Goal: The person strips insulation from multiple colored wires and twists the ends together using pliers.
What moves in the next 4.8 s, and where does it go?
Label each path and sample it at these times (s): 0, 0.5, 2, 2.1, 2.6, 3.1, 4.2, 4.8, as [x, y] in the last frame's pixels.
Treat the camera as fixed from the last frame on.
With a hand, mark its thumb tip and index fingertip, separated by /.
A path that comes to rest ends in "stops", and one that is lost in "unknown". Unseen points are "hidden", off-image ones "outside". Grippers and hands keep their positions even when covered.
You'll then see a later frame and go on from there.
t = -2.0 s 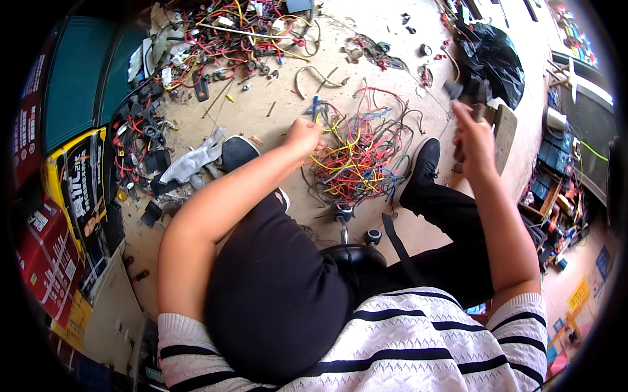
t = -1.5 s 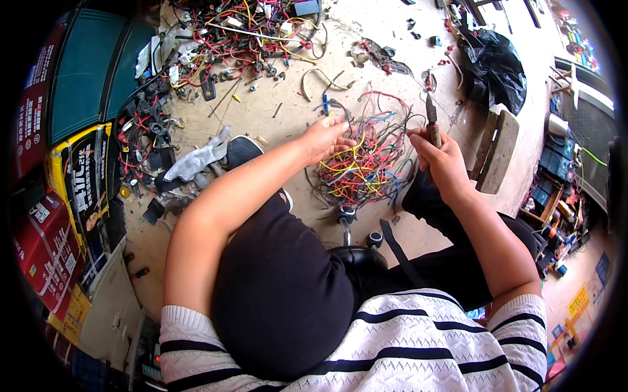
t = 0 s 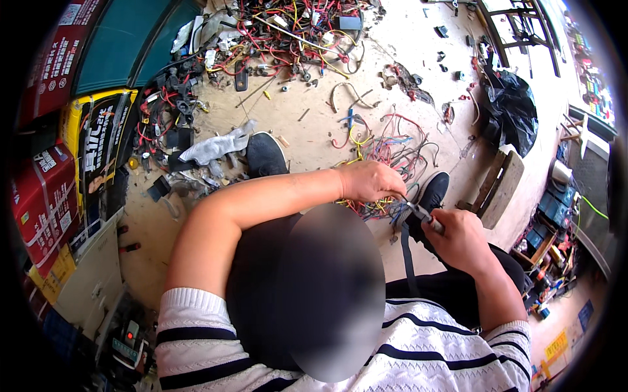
cutting pliers: [422, 214] [428, 188] [499, 184] [493, 184] [485, 170] [466, 172] [440, 189] [438, 197]
curved beige cable sheath: [342, 84] [342, 84] [342, 86] [343, 89] [399, 136] [429, 172] [283, 72] hidden
red inner wire: hidden hidden hidden hidden hidden hidden [380, 173] [393, 182]
left hand: [396, 196]/[401, 192] [393, 189]/[396, 185] [353, 107]/[362, 99] [344, 102]/[353, 96] [406, 145]/[408, 144] [419, 165]/[424, 170] [273, 61]/[284, 60] [402, 131]/[405, 123]
right hand: [426, 224]/[437, 228] [421, 200]/[423, 206] [484, 187]/[483, 188] [478, 189]/[478, 190] [472, 174]/[468, 175] [454, 182]/[450, 178] [426, 203]/[419, 208] [425, 207]/[416, 208]

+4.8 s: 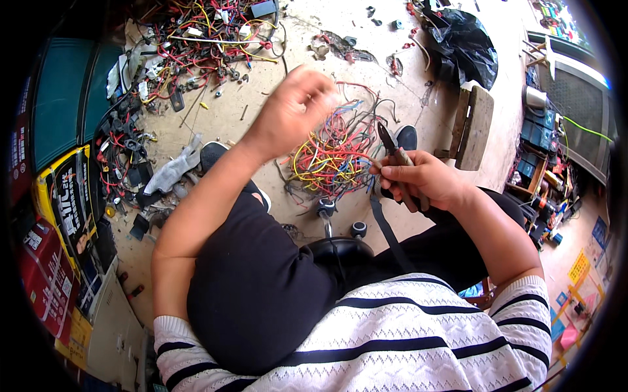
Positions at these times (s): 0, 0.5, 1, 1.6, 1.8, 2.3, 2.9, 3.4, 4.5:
cutting pliers: [396, 155] [397, 155] [393, 167] [386, 173] [400, 171] [388, 194] [412, 130] [408, 127] [399, 136]
red inner wire: [343, 153] [294, 147] [362, 176] [366, 182] [344, 169] [333, 207] [377, 143] [376, 141] [349, 199]
left hand: [331, 98]/[333, 89] [368, 176]/[376, 166] [334, 173]/[340, 170] [341, 186]/[345, 180] [282, 156]/[287, 152] [347, 54]/[323, 13] [367, 145]/[365, 143] [371, 140]/[369, 142] [383, 139]/[386, 140]
right hand: [385, 169]/[376, 173] [384, 170]/[384, 180] [390, 184]/[384, 184] [386, 193]/[383, 193] [402, 188]/[398, 189] [390, 206]/[395, 201] [403, 131]/[389, 149] [386, 146]/[390, 152] [387, 149]/[386, 153]

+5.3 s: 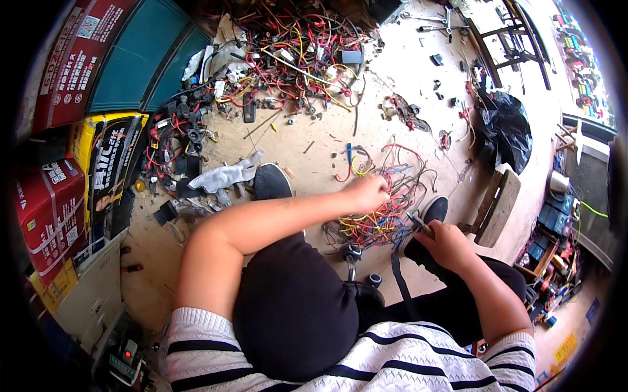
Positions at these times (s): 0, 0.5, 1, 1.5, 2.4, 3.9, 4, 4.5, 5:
cutting pliers: [422, 225] [411, 235] [421, 226] [436, 210] [442, 215] [447, 248] [444, 240] stops
short gray-brown cable piece: hidden hidden [359, 118] [413, 205] [415, 232] [417, 238] [417, 229] [413, 232] [412, 237]
left hand: [387, 199]/[385, 192] [345, 117]/[348, 110] [341, 127]/[340, 125] [418, 217]/[415, 215] [408, 212]/[404, 223] [281, 135]/[281, 133] [301, 142]/[299, 138] [409, 241]/[410, 224] [406, 247]/[404, 223]
right hand: [422, 236]/[433, 238] [410, 248]/[420, 242] [414, 236]/[422, 234] [426, 220]/[430, 212] [431, 219]/[422, 233] [429, 258]/[435, 262] [427, 246]/[431, 254] stops

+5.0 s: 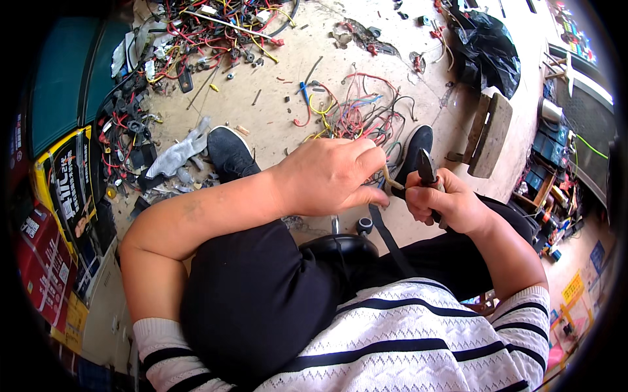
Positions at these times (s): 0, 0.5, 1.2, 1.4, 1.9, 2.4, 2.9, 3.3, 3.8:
cutting pliers: [428, 178] [432, 218] [400, 206] [395, 208] [392, 206] [388, 203] [391, 197] stops
yellow wire: [265, 52] [265, 52] [265, 52] [265, 52] [265, 52] [250, 52] [317, 163] [250, 132] [250, 132]
white cable with red connector: [234, 26] [234, 26] [234, 26] [234, 26] [234, 26] [234, 26] [234, 26] [230, 28] [218, 29]
left hand: [381, 197]/[374, 168] [336, 205]/[324, 199] [246, 132]/[236, 129] [360, 87]/[368, 69] [261, 58]/[269, 47] [266, 68]/[270, 61] [342, 149]/[339, 142] [268, 56]/[266, 54] [257, 56]/[249, 53]
right hand: [408, 191]/[417, 207] [408, 239]/[422, 240] [403, 217]/[408, 206] [399, 219]/[409, 211] [392, 218]/[409, 212] [390, 217]/[404, 209] [392, 212]/[407, 203] stops

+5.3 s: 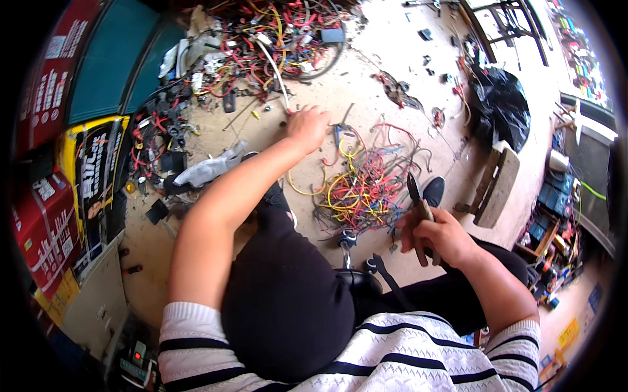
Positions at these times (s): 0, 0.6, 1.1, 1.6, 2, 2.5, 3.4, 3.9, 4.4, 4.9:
cutting pliers: [420, 206] [423, 196] [422, 194] [422, 193] [449, 174] [456, 154] [444, 153] [439, 153] [444, 146] [493, 145]
short wire with ring terminal: hidden [419, 156] [417, 163] [416, 165] [449, 148] [455, 129] [440, 122] [435, 121] [436, 117] hidden
left hand: [325, 127]/[327, 123] [404, 171]/[404, 166] [402, 177]/[402, 172] [401, 178]/[400, 172] [433, 163]/[431, 156] [445, 139]/[441, 133] [427, 125]/[430, 119] [422, 127]/[425, 122] [429, 127]/[427, 124] [414, 139]/[415, 139]
right hand: [417, 231]/[400, 223] [424, 219]/[412, 212] [421, 216]/[418, 211] [423, 213]/[421, 212] [431, 181]/[441, 199] [446, 159]/[451, 173] [433, 161]/[430, 179] [431, 161]/[426, 181] [438, 157]/[449, 181] [503, 124]/[487, 132]

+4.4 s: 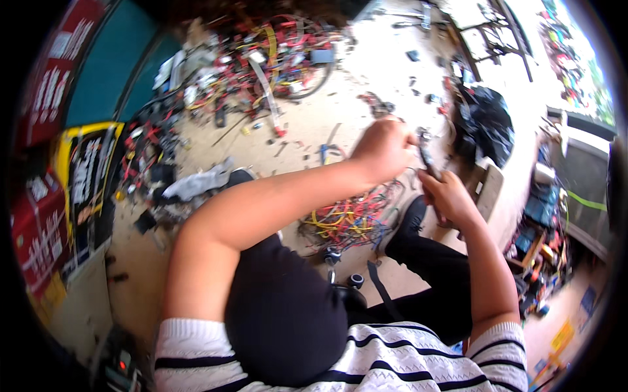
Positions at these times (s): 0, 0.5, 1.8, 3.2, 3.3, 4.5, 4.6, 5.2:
cutting pliers: [428, 165] [476, 163] [454, 220] [430, 221] [433, 221] [406, 221] [404, 217] [401, 218]
small red wire stub: hidden hidden hidden [280, 122] [280, 122] [358, 161] [375, 175] [389, 196]
left hand: [413, 147]/[411, 144] [398, 159]/[399, 158] [253, 100]/[249, 98] [277, 124]/[274, 120] [279, 126]/[275, 123] [355, 167]/[353, 165] [371, 180]/[370, 177] [386, 205]/[383, 200]
right hand: [421, 175]/[432, 198] [487, 142]/[471, 151] [437, 228]/[435, 227] [418, 230]/[417, 226] [419, 230]/[417, 226] [393, 233]/[394, 237] [393, 231]/[395, 238] [393, 231]/[401, 241]

